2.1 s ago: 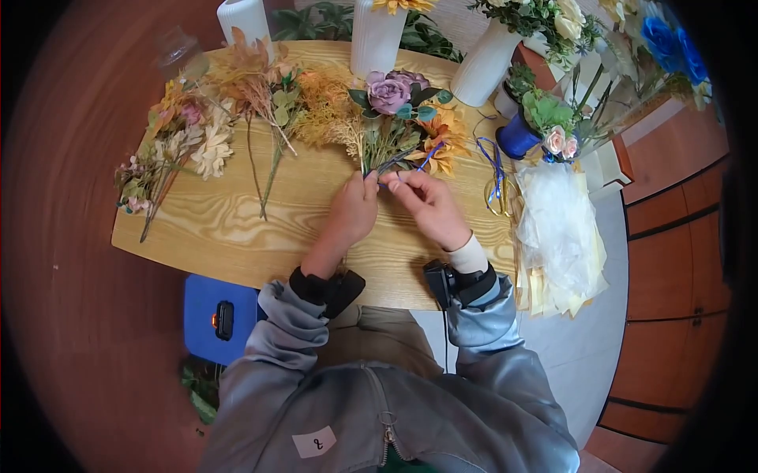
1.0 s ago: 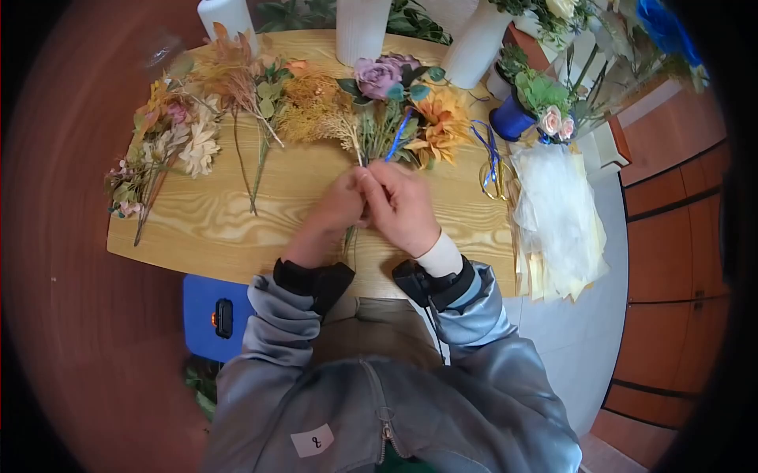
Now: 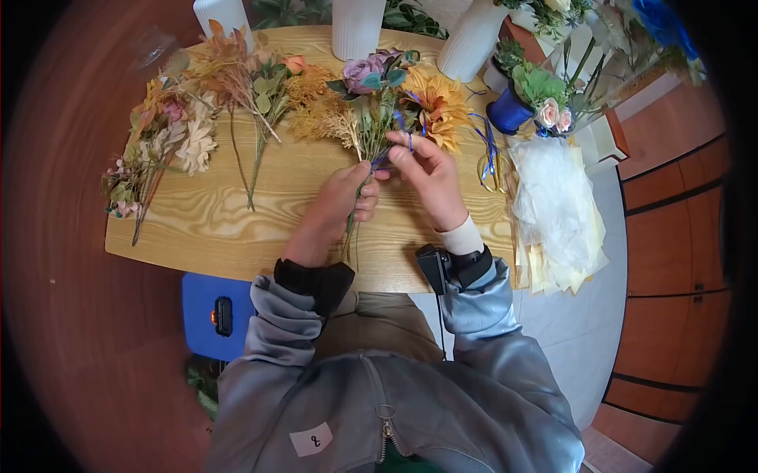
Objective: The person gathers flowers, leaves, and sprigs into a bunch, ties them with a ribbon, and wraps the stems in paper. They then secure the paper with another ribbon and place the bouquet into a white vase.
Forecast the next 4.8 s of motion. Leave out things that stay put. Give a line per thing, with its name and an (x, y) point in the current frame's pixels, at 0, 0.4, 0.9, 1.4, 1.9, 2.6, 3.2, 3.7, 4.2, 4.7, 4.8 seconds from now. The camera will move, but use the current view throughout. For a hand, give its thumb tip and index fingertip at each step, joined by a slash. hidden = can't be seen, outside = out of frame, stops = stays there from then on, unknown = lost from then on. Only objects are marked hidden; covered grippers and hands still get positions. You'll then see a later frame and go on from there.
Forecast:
bouquet of purple and orange flowers: (377, 111) (376, 111) (379, 112) (379, 114) (383, 115) (392, 118) (391, 116) (388, 115) (386, 112) (391, 114) (392, 114)
blue ribbon: (393, 147) (389, 153) (385, 158) (392, 153) (391, 140) (378, 140) (378, 149) (386, 137) (388, 132) (392, 166) (395, 166)
left hand: (367, 164)/(384, 177) (369, 162)/(378, 177) (379, 174)/(386, 183) (387, 177)/(385, 184) (384, 178)/(386, 183) (392, 185)/(393, 184) stops
right hand: (400, 145)/(389, 146) (389, 166)/(390, 153) (390, 151)/(388, 160) (392, 151)/(390, 170) (388, 150)/(380, 172) (389, 138)/(393, 167) (391, 145)/(389, 173) (398, 131)/(396, 159) (397, 127)/(393, 155) (411, 119)/(402, 136) (418, 119)/(408, 134)

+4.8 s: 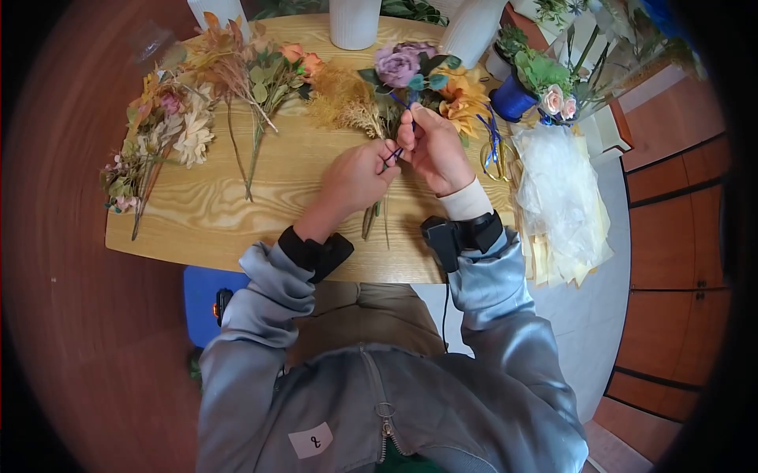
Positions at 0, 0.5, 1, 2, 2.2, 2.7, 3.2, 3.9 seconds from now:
bouquet of purple and orange flowers: (391, 101) (394, 96) (391, 94) (395, 92) (401, 92) stops
blue ribbon: (394, 154) (409, 138) (405, 135) (396, 130) (401, 130) (400, 138) stops
left hand: (394, 169)/(384, 163) (396, 149)/(395, 154) (397, 146)/(388, 149) (396, 140)/(384, 153) (396, 146)/(386, 155) (398, 137)/(395, 159) (402, 150)/(394, 147) (387, 137)/(396, 129)
right hand: (418, 105)/(408, 120) (443, 104)/(421, 104) (440, 109)/(411, 100) (440, 106)/(428, 107) (413, 133)/(413, 137) (410, 139)/(409, 145) (420, 148)/(413, 138) (403, 133)/(390, 127)

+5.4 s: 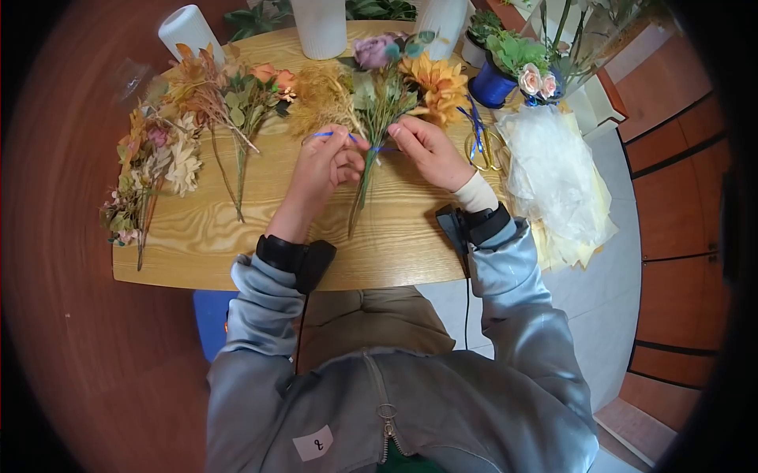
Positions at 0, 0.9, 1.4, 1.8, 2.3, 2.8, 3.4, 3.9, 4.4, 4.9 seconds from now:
blue ribbon: (374, 149) (363, 150) (362, 142) (369, 150) (380, 148) (384, 160) (382, 142) (378, 163) (387, 158) (378, 149)
left hand: (341, 128)/(348, 143) (356, 137)/(359, 147) (364, 151)/(365, 150) (365, 150)/(370, 155) (384, 155)/(382, 157) (387, 164)/(385, 162) (382, 158)/(384, 164) (380, 165)/(382, 161) (375, 167)/(380, 165) (371, 165)/(380, 159)
right hand: (393, 130)/(402, 146) (373, 165)/(384, 169) (370, 163)/(383, 168) (394, 156)/(395, 163) (393, 149)/(395, 153) (368, 121)/(368, 125) (399, 163)/(400, 160) (394, 173)/(396, 173) (391, 166)/(387, 157) (384, 156)/(384, 153)

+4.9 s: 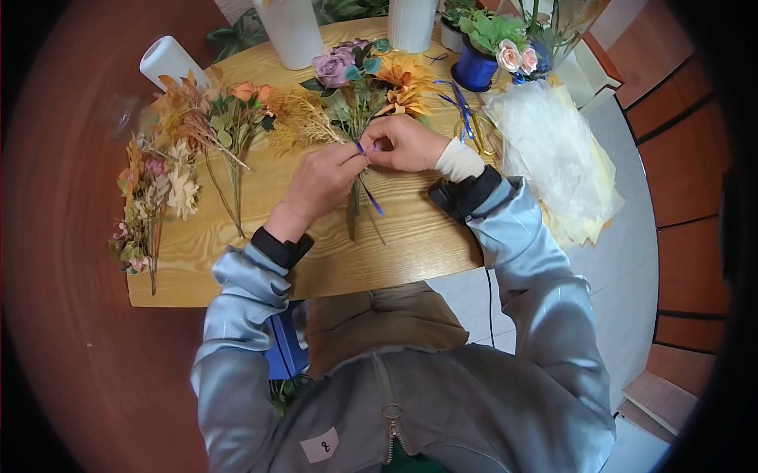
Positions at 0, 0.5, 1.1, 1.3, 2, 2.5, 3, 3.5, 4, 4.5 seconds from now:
bouquet of purple and orange flowers: (355, 102) (355, 91) (357, 98) (360, 104) (357, 101) (339, 89) (366, 75) (350, 61) (353, 49) (369, 47)
blue ribbon: (361, 151) (363, 152) (364, 152) (365, 157) (372, 147) (351, 144) (355, 159) (353, 160) (370, 133) (385, 110)
left hand: (356, 168)/(364, 161) (343, 166)/(361, 150) (345, 162)/(363, 144) (340, 157)/(352, 141) (362, 141)/(364, 152) (354, 147)/(347, 141) (359, 159)/(352, 150) (354, 150)/(344, 138) (368, 143)/(347, 123) (373, 135)/(383, 117)
right hand: (368, 157)/(369, 154) (362, 142)/(354, 144) (376, 153)/(374, 150) (392, 157)/(391, 152) (381, 141)/(372, 148) (364, 137)/(361, 137) (348, 151)/(346, 124) (338, 126)/(349, 117) (335, 117)/(363, 125) (358, 104)/(380, 111)

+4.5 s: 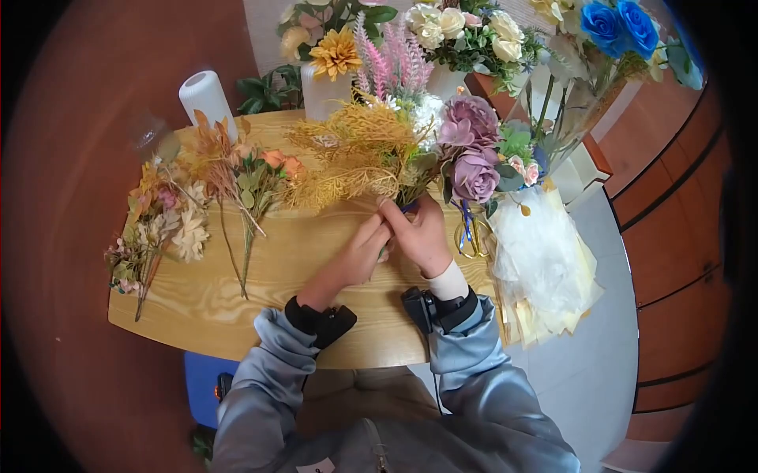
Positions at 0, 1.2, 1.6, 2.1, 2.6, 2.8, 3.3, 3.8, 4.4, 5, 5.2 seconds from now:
bouquet of purple and orange flowers: (403, 151) (389, 153) (390, 152) (407, 178) (422, 178) (423, 169) (386, 154) (380, 159) (369, 153) stops
blue ribbon: (405, 210) (379, 235) (378, 238) (370, 259) (378, 286) (396, 279) (369, 273) (365, 273) (352, 239) (349, 244) (349, 233)
left hand: (391, 232)/(400, 216) (374, 220)/(386, 235) (366, 215)/(376, 239) (373, 226)/(383, 256) (391, 240)/(392, 221) (392, 245)/(390, 235) (366, 225)/(372, 239) (368, 231)/(375, 244) (357, 224)/(363, 241) stops
right hand: (384, 202)/(399, 210) (373, 206)/(382, 218) (369, 211)/(382, 217) (387, 240)/(386, 208) (435, 237)/(433, 211) (386, 232)/(376, 208) (374, 231)/(364, 211) (370, 233)/(364, 210) (364, 222)/(354, 221) (364, 223)/(360, 220) (362, 226)/(353, 218)

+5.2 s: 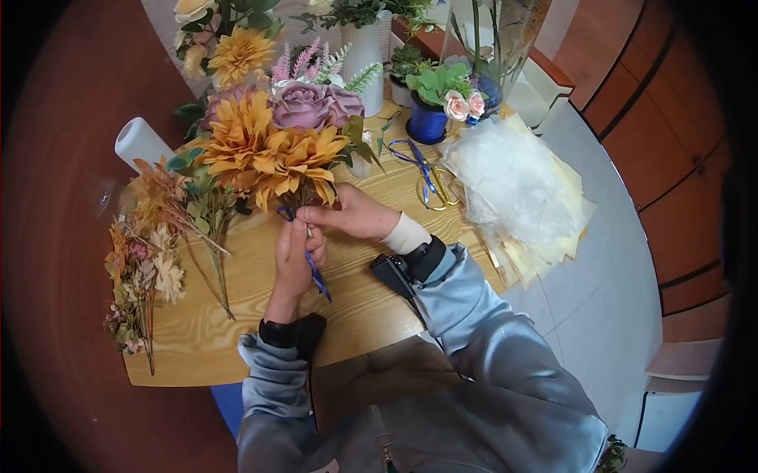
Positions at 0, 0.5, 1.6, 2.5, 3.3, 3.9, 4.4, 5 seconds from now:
bouquet of purple and orange flowers: (282, 144) (283, 145) (292, 146) (343, 130) (291, 129) (247, 139) (293, 144) (302, 129)
blue ribbon: (296, 227) (293, 221) (298, 219) (357, 210) (300, 204) (254, 211) (289, 213) (294, 204)
translucent white wrapping paper sheet: (513, 182) (513, 182) (514, 177) (505, 175) (411, 204) (369, 240) (364, 255) (334, 274)
left hand: (297, 217)/(312, 232) (297, 218)/(312, 227) (305, 220)/(319, 226) (367, 208)/(380, 215) (308, 205)/(322, 214) (266, 213)/(278, 222) (299, 219)/(308, 232) (301, 211)/(309, 224)
right hand: (304, 216)/(297, 210) (376, 190)/(378, 182) (476, 148)/(476, 151) (544, 142)/(541, 135) (371, 263)/(360, 253) (347, 281)/(328, 268) (377, 262)/(353, 245) (353, 280)/(334, 260)

